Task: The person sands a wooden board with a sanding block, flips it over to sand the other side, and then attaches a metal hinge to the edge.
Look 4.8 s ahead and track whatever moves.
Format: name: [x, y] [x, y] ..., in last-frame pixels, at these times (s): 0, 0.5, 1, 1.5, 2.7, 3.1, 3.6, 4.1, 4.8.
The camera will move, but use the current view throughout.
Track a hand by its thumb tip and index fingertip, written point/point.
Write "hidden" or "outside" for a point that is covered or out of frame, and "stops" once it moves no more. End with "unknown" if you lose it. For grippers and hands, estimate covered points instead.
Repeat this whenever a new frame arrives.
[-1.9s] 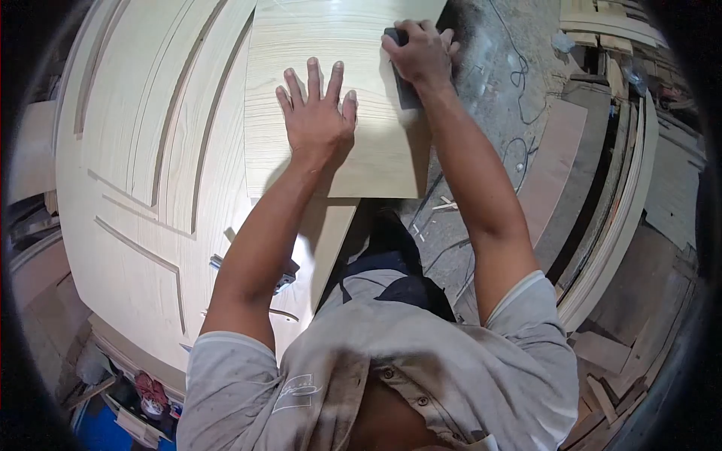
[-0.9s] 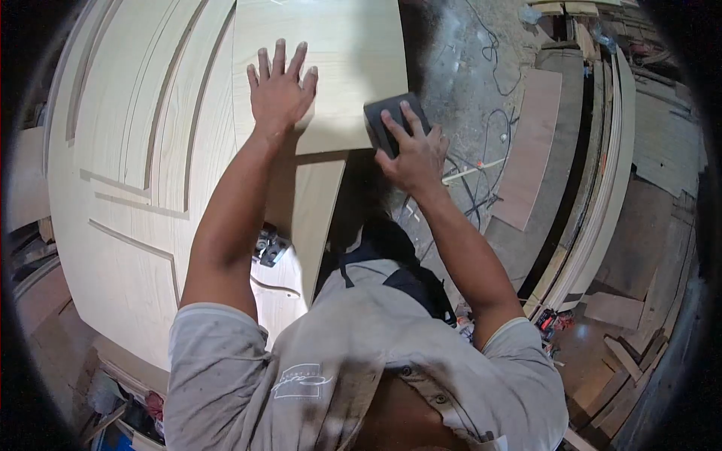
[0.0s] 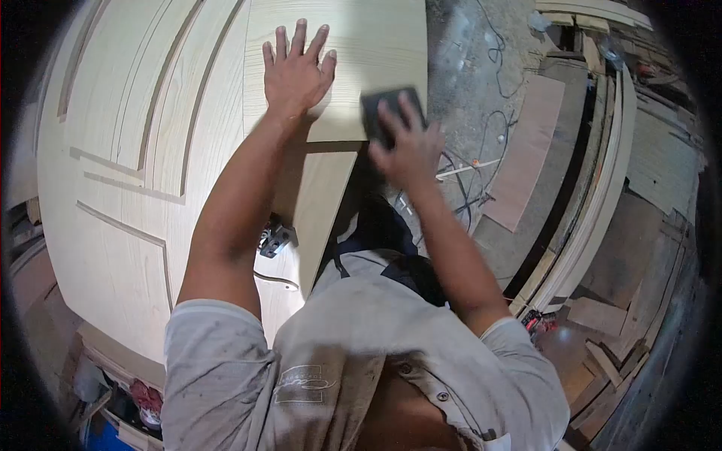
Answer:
light wood-grain laminated board: [336, 59] [324, 45] [340, 59] [325, 50] [348, 51] [347, 44] [416, 15] outside hidden
black sanding block: [394, 117] [376, 3] [373, 123] [346, 16] [461, 238] [497, 188] [488, 113] outside outside
left hand: [332, 54]/[325, 26] [327, 51]/[320, 24] [312, 53]/[310, 28] [298, 51]/[289, 27] [366, 146]/[368, 141] [367, 115]/[359, 111] [416, 87]/[388, 77] outside unknown
right hand: [374, 139]/[382, 102] [360, 12]/outside [356, 149]/[360, 111] [330, 32]/[330, 2] [459, 237]/[460, 224] [502, 191]/[497, 179] [503, 113]/[489, 92] outside unknown

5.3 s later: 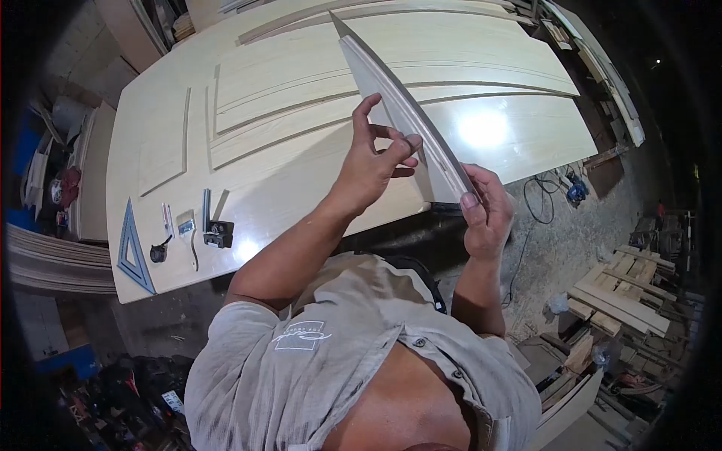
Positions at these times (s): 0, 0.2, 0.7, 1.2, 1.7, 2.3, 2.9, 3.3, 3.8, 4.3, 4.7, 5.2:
light wood-grain laminated board: [404, 117] [404, 114] [377, 115] [346, 79] [362, 90] [303, 201] [292, 216] [287, 210] [285, 208] [309, 206] stops
left hand: [411, 141]/[376, 99] [414, 141]/[377, 99] [410, 180]/[357, 106] [379, 115]/[322, 68] [314, 103]/[303, 100] [277, 178]/[316, 161] [266, 189]/[305, 171] [264, 183]/[305, 168] [267, 180]/[305, 168] [275, 176]/[311, 175] [286, 170]/[311, 178] [286, 170]/[310, 173]
right hand: [466, 191]/[463, 165] [467, 196]/[464, 163] [411, 187]/[420, 157] [380, 138]/[380, 109] [367, 62]/[380, 35] [287, 225]/[284, 196] [269, 230]/[265, 208] [252, 205]/[270, 209] [263, 220]/[266, 207] [357, 309]/[347, 281] [369, 310]/[357, 288] [363, 321]/[357, 292]

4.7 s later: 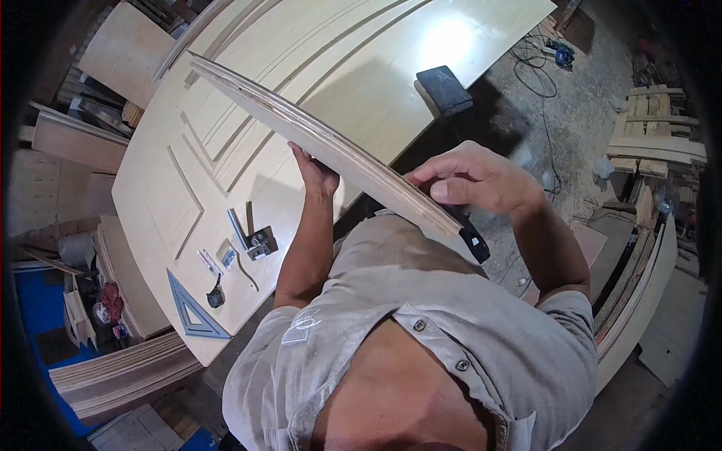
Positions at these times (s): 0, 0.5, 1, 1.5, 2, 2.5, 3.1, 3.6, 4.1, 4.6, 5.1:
light wood-grain laminated board: [329, 144] [326, 150] [316, 163] [318, 170] [314, 145] [327, 152] [357, 151] [360, 148] [361, 158] [373, 153] [377, 152]
black sanding block: [444, 90] [444, 90] [444, 90] [444, 90] [444, 90] [444, 90] [444, 90] [456, 76] [403, 133] [403, 153] [419, 146]
left hand: [289, 141]/[315, 136] [289, 145]/[312, 136] [300, 144]/[310, 137] [302, 148]/[308, 139] [282, 152]/[300, 138] [304, 177]/[313, 160] [365, 212]/[370, 200] [351, 179]/[333, 180] [327, 158]/[304, 161] stops
right hand: [431, 191]/[407, 181] [432, 208]/[410, 185] [431, 213]/[406, 189] [430, 222]/[417, 201] [424, 214]/[412, 163] [428, 124]/[402, 128] [436, 120]/[424, 105] [454, 101]/[437, 72] [432, 150]/[409, 155] [427, 161]/[409, 166] [441, 154]/[423, 158]

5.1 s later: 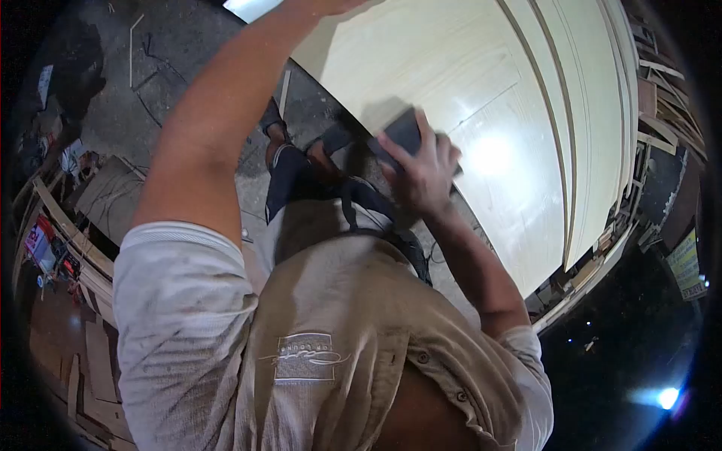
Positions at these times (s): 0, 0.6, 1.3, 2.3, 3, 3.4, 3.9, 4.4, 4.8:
light wood-grain laminated board: [395, 62] [399, 46] [399, 23] [406, 9] [391, 11] [388, 8] outside outside [374, 0]
black sanding block: [408, 143] [406, 153] [431, 138] [455, 79] [429, 62] [490, 19] outside outside [360, 14]
left hand: outside outside outside [395, 7]/outside [397, 3]/outside outside outside outside outside
right hand: [384, 159]/[380, 132] [379, 168]/[389, 140] [398, 129]/[426, 119] [422, 70]/[448, 59] [395, 56]/[423, 49] outside outside outside [321, 28]/[341, 1]

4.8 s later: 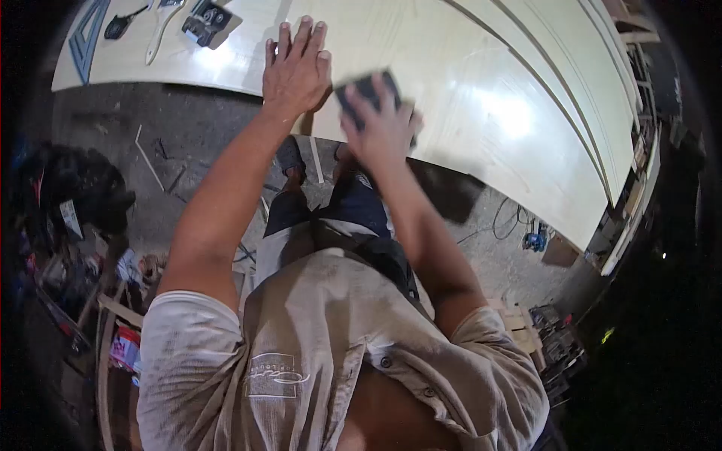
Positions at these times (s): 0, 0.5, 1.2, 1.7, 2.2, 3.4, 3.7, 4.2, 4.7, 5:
light wood-grain laminated board: [372, 79] [386, 66] [356, 54] outside [184, 209] [195, 216] [210, 206] [198, 212] outside [345, 35]
black sanding block: [372, 105] [517, 167] [522, 172] stops
left hand: [324, 55]/[321, 26] [354, 137]/[347, 140] [332, 111]/[337, 102] [166, 153]/[192, 65] [114, 183]/[104, 150] [151, 160]/[151, 131] [157, 221]/[156, 156] [166, 230]/[163, 152] [187, 106]/[230, 48] [276, 79]/[296, 64]
right hand: [345, 121]/[348, 93] [507, 150]/[522, 141] [486, 125]/[478, 113] [644, 195]/[664, 145] [474, 365]/[482, 386] [542, 410]/[510, 420] outside outside [545, 180]/[528, 119] [482, 112]/[493, 83]

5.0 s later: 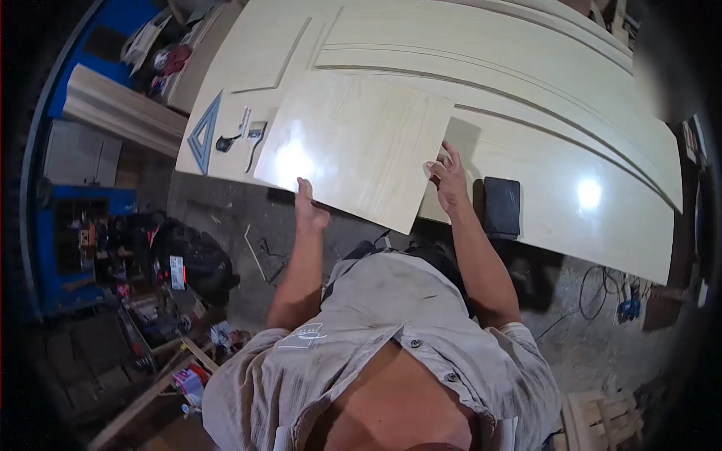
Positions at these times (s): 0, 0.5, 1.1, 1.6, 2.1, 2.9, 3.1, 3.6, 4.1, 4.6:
light wood-grain laminated board: [359, 149] [386, 176] [396, 166] [405, 169] [392, 171] [392, 171] [392, 171] [392, 171] [393, 178] [394, 180]
black sanding block: [502, 206] [519, 215] [529, 216] stops
metal edge trimmer with handle: [275, 146] [275, 146] [275, 146] [275, 146] [283, 147] [288, 242] [312, 252] [299, 246] [298, 278] [429, 269]
left hand: [297, 177]/[313, 170] [342, 211]/[350, 208] [312, 206]/[315, 209] [282, 180]/[286, 182] [283, 132]/[281, 132] [277, 196]/[287, 219] [297, 230]/[316, 230] [336, 150]/[350, 140] [348, 135]/[360, 115] [379, 195]/[402, 186]
right hand: [428, 165]/[443, 142] [495, 211]/[510, 197] [446, 239]/[455, 239] [461, 236]/[471, 239] [378, 249]/[386, 250] [306, 265]/[303, 264] [331, 284]/[324, 277] [306, 286]/[296, 275] [296, 323]/[288, 308] [450, 264]/[432, 268]

